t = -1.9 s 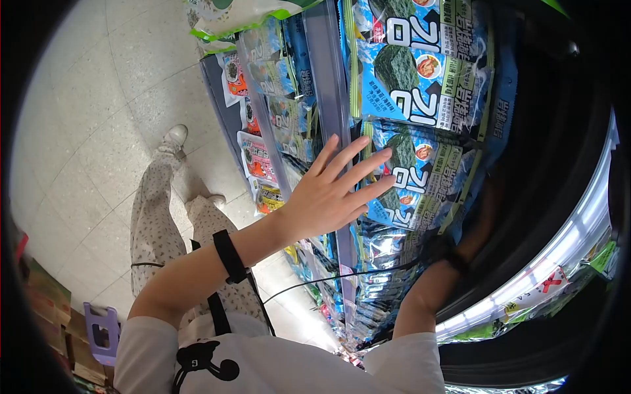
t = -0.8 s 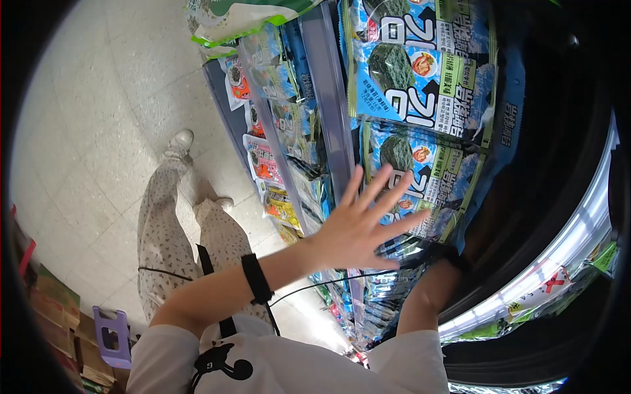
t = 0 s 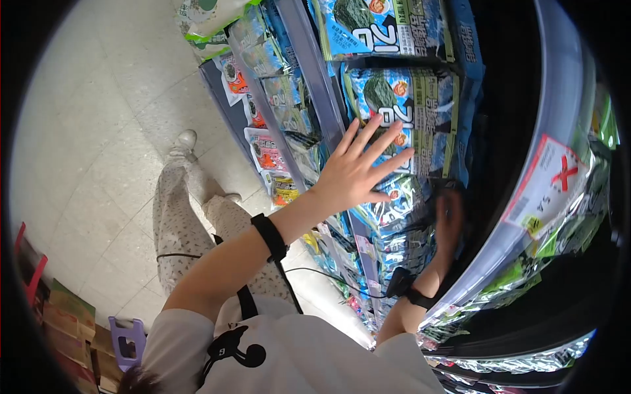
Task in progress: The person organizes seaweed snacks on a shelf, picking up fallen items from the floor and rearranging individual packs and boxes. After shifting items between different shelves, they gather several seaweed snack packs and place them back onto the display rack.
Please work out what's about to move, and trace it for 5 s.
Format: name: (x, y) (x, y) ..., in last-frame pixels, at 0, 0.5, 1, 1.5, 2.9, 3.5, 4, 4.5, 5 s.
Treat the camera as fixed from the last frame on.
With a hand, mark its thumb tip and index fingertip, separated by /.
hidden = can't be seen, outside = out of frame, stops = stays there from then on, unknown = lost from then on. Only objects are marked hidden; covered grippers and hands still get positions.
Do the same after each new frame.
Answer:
blue seaweed snack pack: (406, 202) (412, 201) (400, 244) (406, 263) hidden hidden hidden hidden hidden
right hand: (439, 200)/(451, 188) (424, 216)/(438, 199) (431, 227)/(443, 222) (329, 325)/(333, 319) (236, 320)/(233, 316) (222, 323)/(221, 319) (215, 341)/(212, 336) (256, 348)/(255, 344) (290, 356)/(289, 352)

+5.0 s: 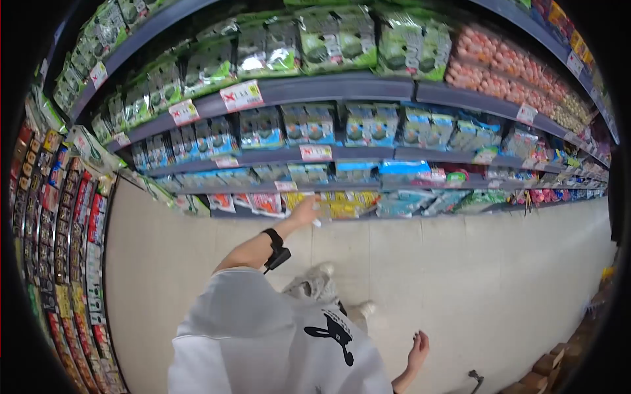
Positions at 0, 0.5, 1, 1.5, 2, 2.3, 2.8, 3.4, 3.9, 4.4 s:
blue seaweed snack pack: (355, 171) (355, 171) (355, 176) (358, 180) (334, 219) (309, 187) (262, 136) (259, 140) hidden hidden
left hand: (321, 212)/(319, 199) (337, 161)/(337, 166) (332, 186)/(329, 185) (333, 188)/(329, 189) (315, 202)/(324, 212) (289, 191)/(285, 172) (261, 145)/(247, 127) (233, 144)/(214, 136) (259, 137)/(240, 128) (375, 250)/(379, 240)
right hand: (419, 336)/(419, 331) (435, 342)/(434, 338) (431, 280)/(433, 276) (388, 189)/(383, 192) (357, 224)/(349, 208) (317, 196)/(336, 168) (266, 131)/(274, 123) (281, 182)/(292, 159) (392, 261)/(401, 253) (394, 308)/(399, 308)

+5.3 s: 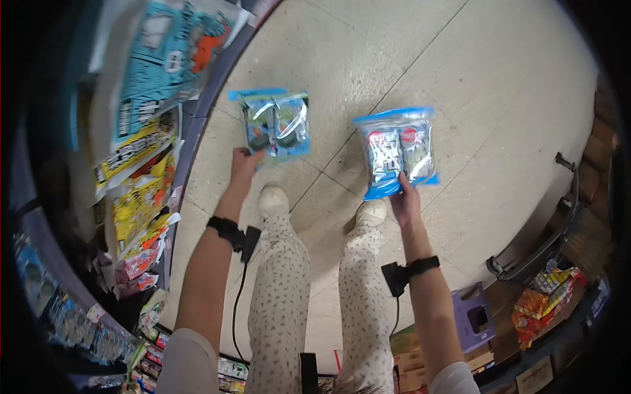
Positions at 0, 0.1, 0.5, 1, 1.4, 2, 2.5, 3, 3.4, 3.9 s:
blue seaweed snack pack: (275, 125) (275, 137) (112, 310) hidden hidden hidden hidden hidden hidden hidden
clear seaweed pack with blue edges: (398, 153) (410, 154) outside (544, 383) hidden hidden outside hidden hidden hidden
left hand: (263, 151)/(251, 146) (265, 170)/(253, 159) (211, 362)/(174, 292) outside/(118, 366) (111, 390)/(95, 356) unknown
right hand: (402, 173)/(400, 167) (408, 183)/(398, 176) (399, 390)/(402, 328) (502, 374)/(508, 323) outside outside outside/(430, 332) outside/(398, 393) unknown

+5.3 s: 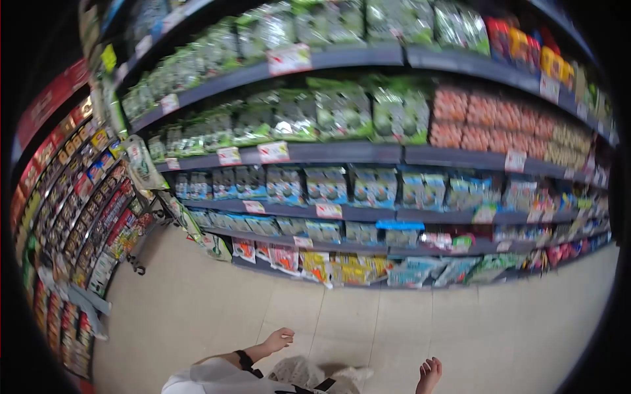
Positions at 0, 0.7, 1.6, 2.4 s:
left hand: (292, 339)/(293, 334) (191, 384)/(192, 381) unknown
right hand: (434, 360)/(433, 356) outside unknown

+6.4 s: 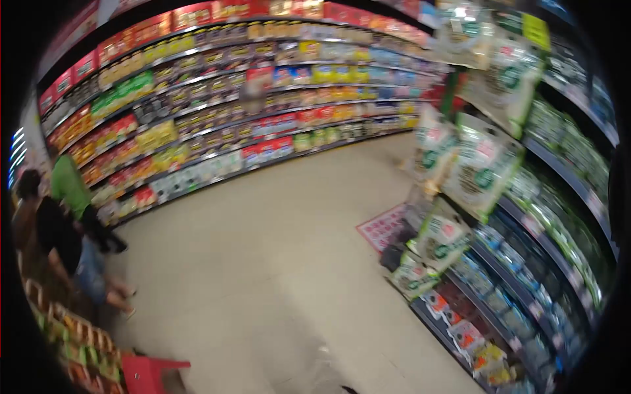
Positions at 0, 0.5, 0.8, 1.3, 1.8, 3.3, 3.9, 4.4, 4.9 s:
clear seaweed multipack with red circles: hidden hidden hidden hidden hidden (479, 100) (469, 96) (469, 98) (472, 112)

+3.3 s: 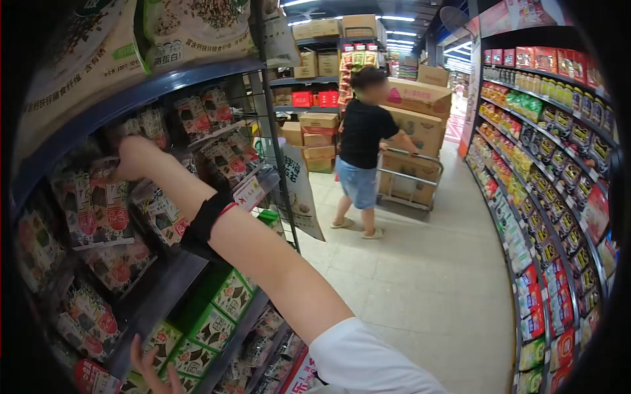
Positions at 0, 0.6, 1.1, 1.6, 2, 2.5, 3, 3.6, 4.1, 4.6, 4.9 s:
clear seaweed multipack with red circles: (98, 204) (112, 208) (116, 218) (133, 242) (118, 245) (131, 241) (124, 252) (119, 254) stops
clear seaweed multipack with red circles: (166, 208) (166, 208) (166, 208) (166, 208) (193, 188) (192, 192) (202, 164) (178, 194) (179, 200) stops
clear seaweed multipack with red circles: (231, 158) (231, 158) (231, 158) (231, 158) (231, 158) (231, 158) (231, 158) (231, 158) (226, 161) (216, 172) (224, 167)
left hand: (171, 364)/(151, 345) (150, 320)/(125, 289) (123, 258)/(119, 250) (117, 260)/(109, 259) (90, 234)/(75, 235) (124, 243)/(104, 219) (143, 256)/(128, 228) (180, 243)/(164, 212) (185, 221)/(180, 195) stops
right hand: (107, 186)/(119, 151) (139, 153)/(141, 150) (161, 187)/(155, 170) (181, 143)/(178, 136) (187, 171)/(189, 146) (197, 175)/(206, 150) (225, 163)/(219, 141) (176, 201)/(166, 183) (221, 148)/(224, 128) (213, 137)/(230, 129) (220, 124)/(225, 124)

